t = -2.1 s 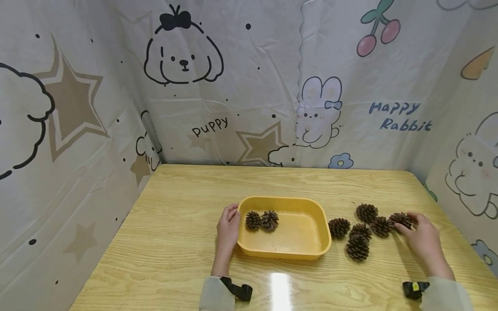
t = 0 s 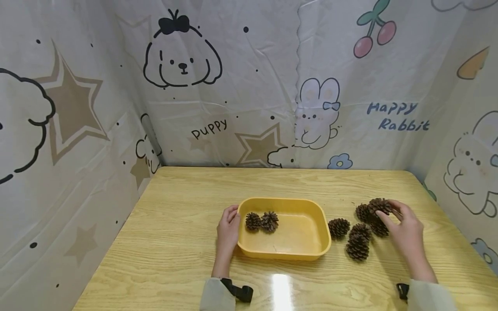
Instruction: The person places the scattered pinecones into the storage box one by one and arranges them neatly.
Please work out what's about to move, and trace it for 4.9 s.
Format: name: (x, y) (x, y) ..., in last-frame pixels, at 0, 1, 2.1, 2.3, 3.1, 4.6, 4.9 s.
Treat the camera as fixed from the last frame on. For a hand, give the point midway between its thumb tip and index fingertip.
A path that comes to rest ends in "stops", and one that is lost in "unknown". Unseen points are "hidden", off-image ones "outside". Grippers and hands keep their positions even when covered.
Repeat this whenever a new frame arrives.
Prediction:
brown pinecone: (380, 207) (356, 206) (315, 207) (309, 208) (293, 213) (282, 219) (281, 219)
right hand: (379, 204) (355, 204) (316, 205) (309, 206) (292, 210) (280, 215) (278, 215)

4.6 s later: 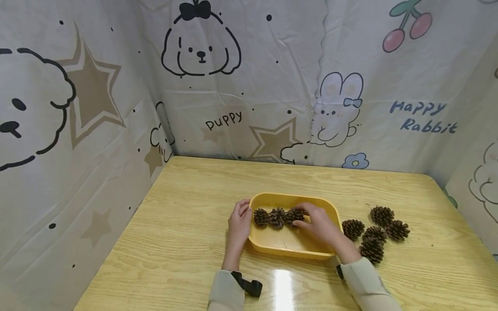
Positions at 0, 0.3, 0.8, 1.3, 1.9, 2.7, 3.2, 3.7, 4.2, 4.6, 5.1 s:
right hand: (292, 213) (291, 213) (291, 211) (295, 206) (314, 202) (348, 207) (368, 209) (388, 213) (397, 217) (394, 222) (396, 224)

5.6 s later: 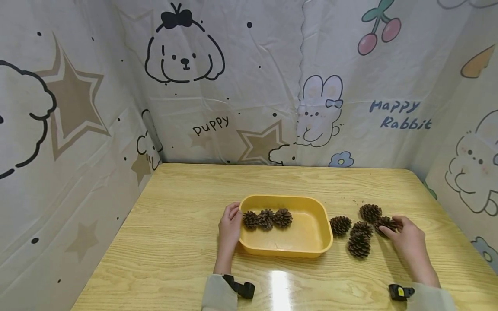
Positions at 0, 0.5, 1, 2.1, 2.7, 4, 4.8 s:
brown pinecone: (386, 226) (386, 225) (379, 220) (360, 210) (342, 206) (306, 213) (300, 217)
right hand: (383, 219) (384, 218) (377, 215) (359, 206) (342, 206) (304, 210) (296, 214)

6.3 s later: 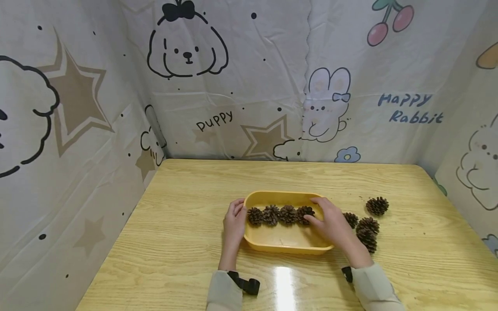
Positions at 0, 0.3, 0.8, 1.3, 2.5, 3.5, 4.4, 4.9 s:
brown pinecone: (350, 220) (350, 220) (350, 220) (350, 220) (349, 222) (352, 208) (338, 207) (321, 213)
right hand: (306, 206) (312, 204) (328, 204) (342, 207) (344, 215) (351, 205) (338, 206) (321, 210)

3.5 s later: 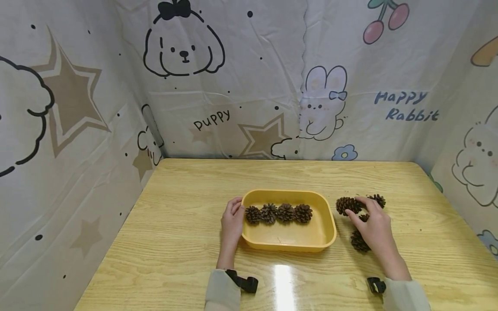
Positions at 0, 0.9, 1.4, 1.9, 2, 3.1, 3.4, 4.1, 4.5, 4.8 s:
brown pinecone: (348, 206) (334, 204) (318, 211) (300, 216) (297, 218) (270, 228) (265, 229) (256, 230) stops
right hand: (348, 203) (335, 204) (318, 208) (300, 214) (297, 215) (269, 224) (263, 225) (254, 227) stops

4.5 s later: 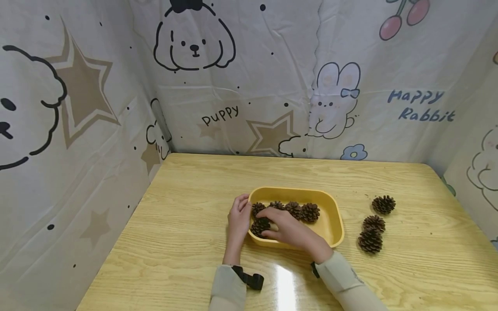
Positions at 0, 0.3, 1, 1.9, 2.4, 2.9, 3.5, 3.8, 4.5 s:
right hand: (258, 223) (259, 222) (267, 221) (291, 220) (305, 219) (320, 218) (345, 222) (356, 224) (368, 231)

